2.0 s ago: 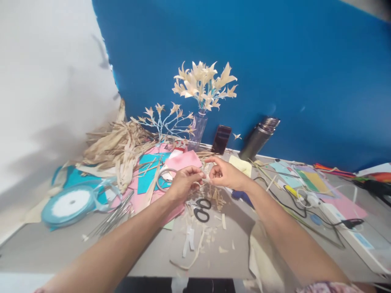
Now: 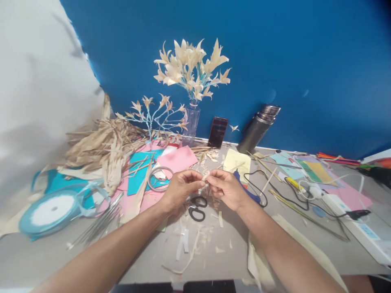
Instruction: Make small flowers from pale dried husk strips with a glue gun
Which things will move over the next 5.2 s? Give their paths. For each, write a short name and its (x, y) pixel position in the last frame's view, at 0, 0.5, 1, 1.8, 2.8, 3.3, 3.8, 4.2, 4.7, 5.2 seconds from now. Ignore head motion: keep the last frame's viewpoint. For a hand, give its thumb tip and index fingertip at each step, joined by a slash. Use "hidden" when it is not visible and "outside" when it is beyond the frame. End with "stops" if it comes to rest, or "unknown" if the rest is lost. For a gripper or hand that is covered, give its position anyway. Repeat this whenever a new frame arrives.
small pale husk flower piece: (205, 176) (206, 176) (205, 177) (207, 177) (203, 187) (232, 159) (229, 154) (226, 149) stops
blue hot glue gun: (243, 186) (243, 186) (243, 186) (243, 186) (243, 186) (240, 184) (284, 170) (271, 159) (266, 160) (265, 161)
left hand: (207, 183)/(203, 182) (207, 182)/(205, 182) (206, 182)/(202, 183) (205, 178)/(201, 181) (204, 180)/(197, 182) (238, 153)/(234, 153) (231, 146)/(229, 146) (228, 145)/(222, 146) stops
right hand: (207, 178)/(209, 181) (208, 176)/(208, 182) (207, 179)/(207, 179) (209, 177)/(211, 182) (210, 190)/(213, 194) (240, 197)/(246, 189) (279, 172)/(270, 172) (273, 162)/(256, 164) (267, 169)/(252, 168) (266, 169)/(253, 170)

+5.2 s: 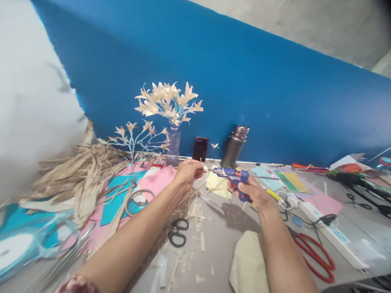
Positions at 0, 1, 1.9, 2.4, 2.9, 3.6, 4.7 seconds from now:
small pale husk flower piece: (205, 168) (205, 168) (214, 171) (215, 194) (207, 190) (203, 194) (205, 191)
blue hot glue gun: (236, 177) (236, 178) (221, 208) stops
left hand: (206, 164)/(201, 165) (206, 164)/(201, 165) (218, 170)/(210, 170) (220, 189)/(214, 190) (204, 196)/(197, 190) (201, 197)/(194, 196) (203, 198)/(201, 200)
right hand: (237, 185)/(229, 186) (236, 185)/(230, 187) (227, 189)/(229, 192) (217, 194)/(216, 194) (213, 189)/(211, 190) (208, 196)/(208, 191) (203, 199)/(199, 184)

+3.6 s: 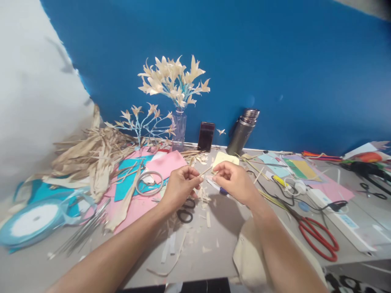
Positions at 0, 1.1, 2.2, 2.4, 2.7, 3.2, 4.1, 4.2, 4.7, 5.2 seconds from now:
small pale husk flower piece: (208, 175) (211, 172) (204, 177) (204, 177) (204, 177) (205, 175) (203, 181) (204, 177) (205, 172) (208, 175)
left hand: (206, 178)/(199, 177) (209, 178)/(207, 180) (205, 178)/(198, 173) (204, 178)/(198, 173) (205, 178)/(199, 174) (205, 175)/(198, 173) (205, 183)/(202, 181) (206, 181)/(203, 180) (207, 178)/(205, 180) (208, 180)/(206, 183)
right hand: (214, 177)/(214, 173) (209, 179)/(205, 165) (213, 175)/(209, 176) (213, 176)/(208, 176) (212, 177)/(207, 176) (203, 181)/(209, 176) (204, 184)/(205, 183) (205, 181)/(205, 181) (206, 176)/(206, 178) (210, 176)/(209, 180)

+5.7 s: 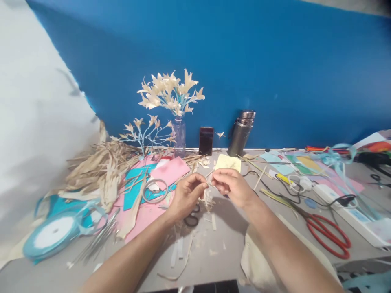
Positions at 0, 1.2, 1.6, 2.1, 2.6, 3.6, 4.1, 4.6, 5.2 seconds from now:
left hand: (208, 183)/(206, 187) (210, 185)/(208, 187) (212, 188)/(207, 183) (213, 189)/(207, 183) (213, 188)/(208, 189) (213, 188)/(208, 190) (210, 186)/(206, 186) (213, 190)/(207, 183) (211, 187)/(207, 187)

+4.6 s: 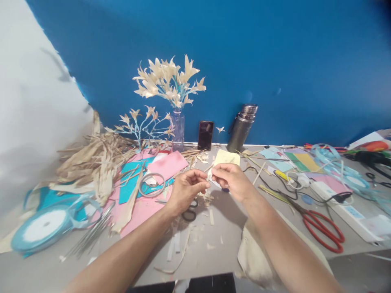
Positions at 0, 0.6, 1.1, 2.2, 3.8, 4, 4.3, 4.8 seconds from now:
small pale husk flower piece: (210, 175) (209, 174) (208, 176) (218, 177) hidden (192, 175) (196, 161) (200, 159)
blue hot glue gun: (225, 189) (225, 189) (225, 189) (225, 189) (263, 155) (287, 133) (257, 137) (263, 141)
left hand: (212, 185)/(206, 178) (210, 182)/(206, 182) (209, 181)/(205, 182) (221, 181)/(215, 183) unknown
right hand: (210, 171)/(212, 177) (213, 166)/(213, 172) (212, 168)/(214, 171) (220, 181)/(214, 177) (254, 165)/(250, 167) (267, 146)/(256, 145) (250, 145)/(239, 146) (260, 147)/(247, 152)

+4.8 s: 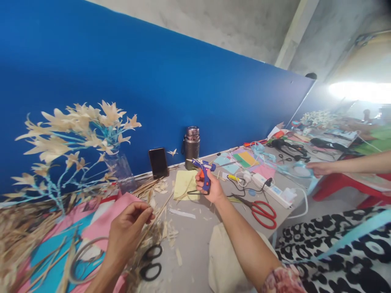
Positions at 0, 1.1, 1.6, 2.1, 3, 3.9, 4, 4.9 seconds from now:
small pale husk flower piece: (150, 207) (156, 203) hidden hidden (178, 205) (181, 205) (181, 205) (163, 203)
blue hot glue gun: (205, 169) (195, 178) (194, 177) (193, 177) (189, 185) stops
left hand: (154, 208)/(150, 212) (154, 206)/(156, 209) (184, 211)/(191, 214) (201, 198)/(206, 200) (176, 214)/(178, 215) (179, 215)/(181, 217) (178, 214)/(179, 215) (164, 204)/(161, 207)
right hand: (207, 169)/(199, 175) (195, 180)/(191, 187) (189, 185)/(189, 185) (192, 186)/(190, 185) (183, 198)/(184, 194) (183, 203)/(184, 195) (183, 203)/(184, 194) (184, 195)/(182, 193)

